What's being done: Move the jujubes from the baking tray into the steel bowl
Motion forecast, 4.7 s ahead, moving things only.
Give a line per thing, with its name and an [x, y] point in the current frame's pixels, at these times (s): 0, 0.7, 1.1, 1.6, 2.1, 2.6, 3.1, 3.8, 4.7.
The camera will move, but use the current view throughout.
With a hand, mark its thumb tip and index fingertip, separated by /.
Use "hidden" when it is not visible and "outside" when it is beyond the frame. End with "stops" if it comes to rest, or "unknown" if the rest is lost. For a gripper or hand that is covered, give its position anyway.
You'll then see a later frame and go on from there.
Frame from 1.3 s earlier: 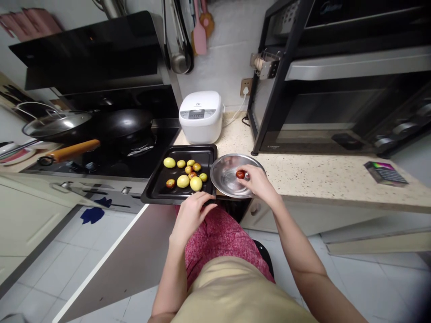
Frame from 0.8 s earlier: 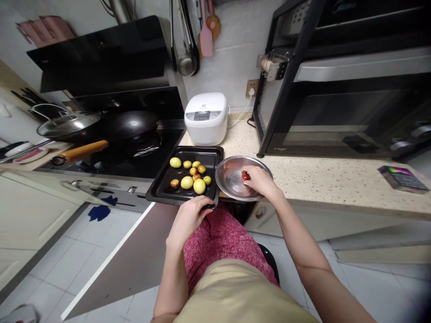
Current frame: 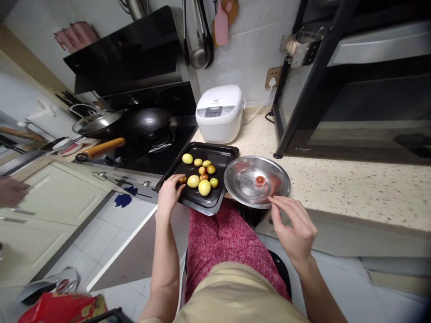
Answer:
red-brown mottled jujube: [182, 179] [234, 177] [251, 176] [249, 177] [253, 176] stops
left hand: [184, 184]/[186, 175] [238, 183]/[240, 175] [250, 182]/[255, 176] [249, 182]/[253, 175] [225, 201]/[220, 193] [208, 211]/[212, 206] [200, 209]/[206, 209] [198, 211]/[203, 212] [213, 184]/[216, 180]
right hand: [275, 207]/[266, 200] [271, 211]/[264, 202] [287, 214]/[281, 204] [293, 215]/[289, 206] [289, 213]/[283, 205] [281, 215]/[274, 211] [278, 217]/[271, 213] [280, 219]/[273, 215] [271, 220]/[262, 215]

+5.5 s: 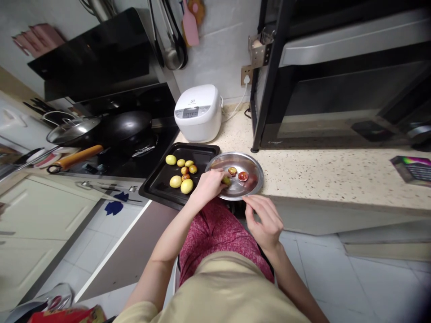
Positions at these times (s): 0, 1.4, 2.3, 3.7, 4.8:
yellow-brown mottled jujube: [193, 169] [193, 169] [201, 167] [235, 182] [235, 182]
left hand: [224, 184]/[230, 179] [207, 186]/[209, 174] [204, 173]/[204, 165] [185, 179]/[192, 175] [192, 184]/[192, 174]
right hand: [249, 204]/[240, 198] [238, 194]/[233, 190] [238, 195]/[232, 190] [239, 199]/[233, 195] [224, 200]/[217, 195]

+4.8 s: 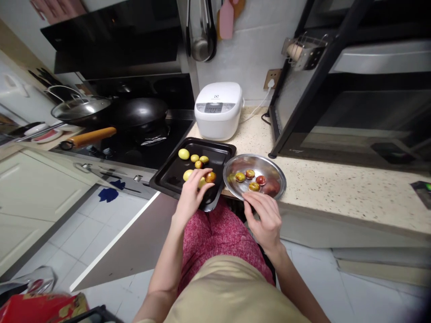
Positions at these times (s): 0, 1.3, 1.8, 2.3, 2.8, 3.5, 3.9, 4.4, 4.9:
brown mottled jujube: [211, 177] [244, 184] stops
yellow and red jujube: [198, 164] [198, 164] [198, 164] [198, 163] [201, 163] [239, 192] [241, 196] [262, 184] [250, 185]
left hand: [212, 182]/[214, 171] [234, 200]/[241, 192] [234, 202]/[240, 190] [200, 168]/[199, 162] [203, 169]/[202, 163] [242, 199]/[241, 188] [245, 203]/[243, 191] [240, 200]/[245, 191] [240, 199]/[246, 192]
right hand: [247, 203]/[241, 196] [244, 186]/[240, 183] [259, 189]/[254, 186] [268, 195]/[263, 191] [278, 199]/[272, 194] [250, 204]/[247, 190] [247, 203]/[242, 189] [261, 189]/[259, 178] [251, 190]/[245, 180]

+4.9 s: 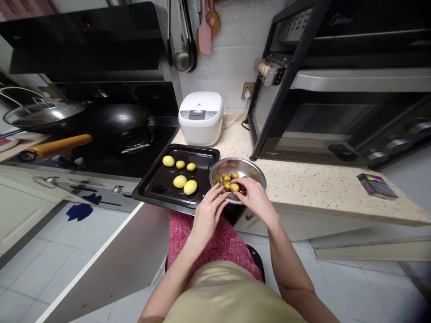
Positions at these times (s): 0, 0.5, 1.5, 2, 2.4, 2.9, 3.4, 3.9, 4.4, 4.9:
small yellow-green jujube: [191, 167] [191, 167] [191, 167] [193, 166] [202, 168] [235, 201] [245, 182] [236, 180] stops
left hand: [226, 201]/[231, 194] [227, 202]/[232, 194] [204, 182]/[206, 174] [193, 171]/[197, 166] [206, 172]/[209, 164] [231, 209]/[240, 195] [229, 206]/[231, 192] [226, 203]/[231, 194] stops
right hand: [236, 192]/[230, 183] [236, 193]/[230, 185] [248, 191]/[244, 191] [257, 193]/[251, 193] [254, 195]/[249, 195] [232, 205]/[232, 194] [245, 187]/[243, 177] [237, 183]/[231, 174] [239, 182]/[230, 180] [239, 186]/[230, 182]

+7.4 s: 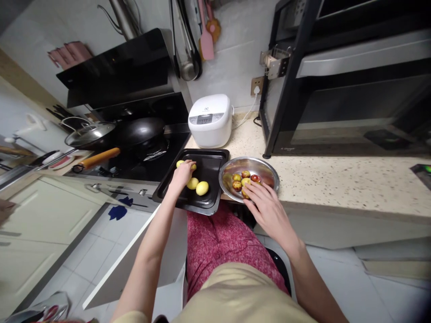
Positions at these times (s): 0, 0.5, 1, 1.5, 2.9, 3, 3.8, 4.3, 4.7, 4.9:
small yellow jujube: [193, 166] [201, 162] [238, 189] [240, 191] [240, 190] [240, 190] [237, 191] stops
large yellow jujube: [202, 188] [202, 188] [202, 188] [202, 188] [202, 188] [202, 188] [205, 189] [230, 199] [240, 181] [243, 175]
left hand: [192, 169]/[197, 164] [205, 165]/[206, 160] [244, 196]/[247, 189] [239, 194]/[247, 195] [245, 211]/[246, 187] [243, 212]/[245, 185] [207, 193]/[209, 182] [236, 206]/[234, 189] [233, 205]/[228, 183] [230, 203]/[227, 184]
right hand: [245, 201]/[240, 189] [262, 198]/[254, 190] [263, 200]/[254, 193] [260, 200]/[251, 192] [249, 204]/[241, 194] [250, 203]/[242, 194] [252, 203]/[246, 196] [239, 207]/[231, 188] [237, 186]/[238, 172] [238, 177]/[241, 170]

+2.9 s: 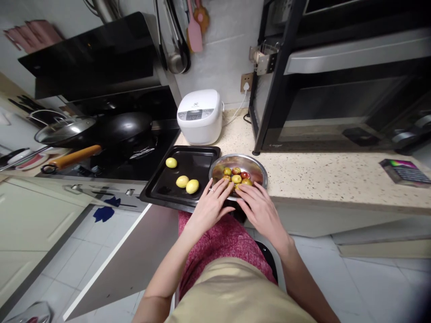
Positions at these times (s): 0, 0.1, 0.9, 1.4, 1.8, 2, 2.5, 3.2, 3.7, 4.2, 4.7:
large yellow jujube: [192, 186] [192, 186] [196, 186] [220, 197] [230, 178] [233, 172] [231, 170] stops
large yellow jujube: [182, 181] [182, 181] [182, 181] [182, 181] [182, 181] [182, 181] [182, 181] [184, 181] [190, 182] [226, 196] [246, 179]
left hand: [235, 207]/[236, 183] [233, 208]/[235, 181] [197, 191]/[200, 180] [226, 203]/[224, 187] [223, 203]/[218, 181] [220, 200]/[216, 181] [214, 198]/[213, 181] [187, 186]/[186, 174] [194, 186]/[194, 175] [224, 204]/[228, 189] [223, 203]/[229, 188]
right hand: [239, 200]/[231, 191] [240, 199]/[232, 191] [242, 200]/[235, 193] [229, 204]/[221, 186] [227, 183]/[228, 169] [228, 174]/[231, 166] [231, 170]/[231, 162] [234, 174]/[233, 163] [233, 184]/[227, 178] [223, 201]/[225, 187] [243, 184]/[247, 172]

